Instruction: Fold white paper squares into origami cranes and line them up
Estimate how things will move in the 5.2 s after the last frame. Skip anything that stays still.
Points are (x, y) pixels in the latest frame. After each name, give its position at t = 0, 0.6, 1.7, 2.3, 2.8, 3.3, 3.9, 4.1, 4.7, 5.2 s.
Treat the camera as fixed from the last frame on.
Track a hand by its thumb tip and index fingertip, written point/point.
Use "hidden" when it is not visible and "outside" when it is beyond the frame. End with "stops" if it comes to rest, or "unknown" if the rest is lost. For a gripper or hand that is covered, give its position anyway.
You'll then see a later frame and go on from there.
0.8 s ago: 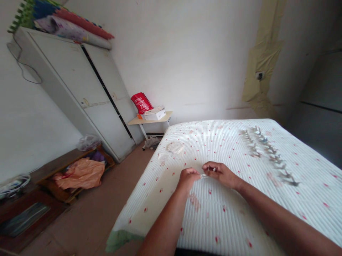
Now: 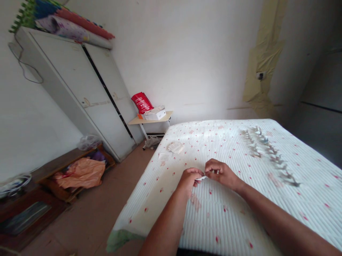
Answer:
left hand: (201, 177)/(203, 176) (199, 174)/(203, 176) (203, 180)/(202, 181) (204, 182)/(203, 182) (202, 179)/(199, 180) (201, 179)/(199, 180) (201, 182)/(201, 182) stops
right hand: (206, 175)/(206, 176) (207, 178)/(204, 181) (206, 178)/(208, 181) (204, 179)/(207, 182) (204, 177)/(207, 180) (206, 179)/(204, 180) (206, 180)/(204, 183) (205, 179)/(207, 183) (205, 178)/(205, 179) (205, 179)/(208, 184)

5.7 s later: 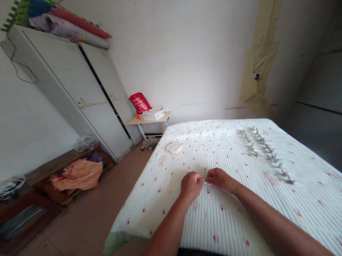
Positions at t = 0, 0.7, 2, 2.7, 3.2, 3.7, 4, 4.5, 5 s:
left hand: (202, 179)/(202, 184) (199, 181)/(198, 178) (199, 181)/(198, 179) (198, 182)/(200, 182) (197, 183)/(199, 182) (196, 180)/(199, 182) (202, 180)/(199, 181) stops

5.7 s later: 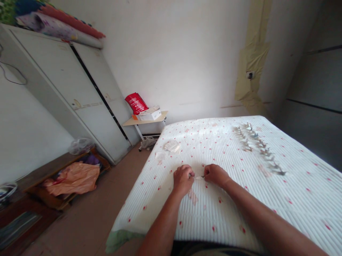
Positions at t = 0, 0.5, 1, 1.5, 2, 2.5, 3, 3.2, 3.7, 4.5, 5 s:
white folded origami paper: (199, 177) (201, 177) (202, 177) (200, 177) (202, 177) (200, 177) (200, 177) (200, 177) (197, 174) (198, 165) (200, 168)
left hand: (190, 178)/(193, 176) (199, 179)/(197, 176) (198, 179)/(197, 176) (198, 179)/(197, 176) (196, 177)/(196, 176) (197, 177)/(197, 176) (193, 179)/(197, 176) (197, 180)/(198, 175) (194, 178)/(196, 175) (195, 168)/(196, 166) (197, 171)/(199, 170)
right hand: (209, 177)/(206, 178) (208, 177)/(206, 178) (215, 177)/(212, 178) (207, 175)/(207, 176) (210, 175)/(208, 176) (206, 175)/(208, 174) (210, 177)/(208, 174) (209, 177)/(205, 175) (205, 174)/(204, 176) (205, 167)/(203, 166) (204, 167)/(202, 168)

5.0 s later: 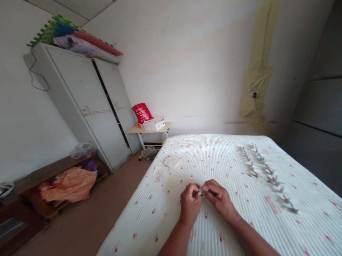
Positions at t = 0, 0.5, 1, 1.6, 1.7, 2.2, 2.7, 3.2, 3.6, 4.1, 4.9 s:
left hand: (197, 195)/(200, 194) (197, 197)/(200, 197) (197, 185)/(200, 194) (197, 192)/(197, 195) (196, 192)/(196, 195) (197, 191)/(195, 196) (198, 194)/(197, 197) (198, 194)/(199, 198) (200, 195)/(200, 200) (201, 198)/(202, 201) (201, 194)/(201, 196)
right hand: (205, 191)/(203, 192) (205, 195)/(200, 197) (210, 191)/(204, 192) (204, 197)/(197, 196) (204, 198)/(197, 196) (204, 199)/(198, 199) (205, 198)/(199, 196) (204, 197)/(199, 197) (204, 196)/(203, 199) stops

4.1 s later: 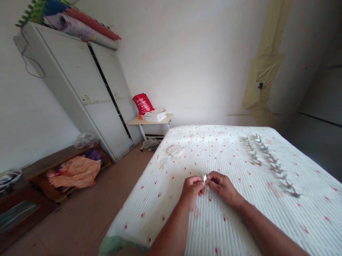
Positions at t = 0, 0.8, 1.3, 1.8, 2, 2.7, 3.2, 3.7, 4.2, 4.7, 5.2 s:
left hand: (205, 183)/(205, 186) (204, 180)/(204, 182) (205, 181)/(205, 182) (205, 179)/(205, 183) (205, 179)/(205, 184) (204, 179)/(202, 184) (203, 180)/(202, 185) (199, 176)/(197, 182) (201, 177)/(200, 182) (201, 182)/(202, 177) (201, 182)/(203, 181)

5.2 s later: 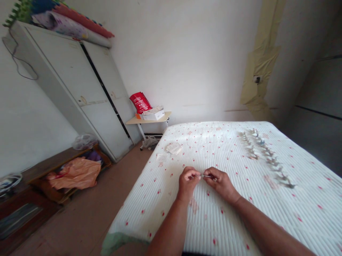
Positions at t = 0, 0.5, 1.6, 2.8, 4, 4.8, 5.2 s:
white folded origami paper: (204, 176) (200, 180) (205, 182) (205, 184) (206, 184) (206, 184) (205, 182)
left hand: (199, 177)/(201, 177) (198, 181)/(203, 180) (198, 185)/(206, 183) (200, 190)/(205, 187) (202, 190)/(208, 188) (199, 189)/(206, 187) (202, 183)/(199, 182)

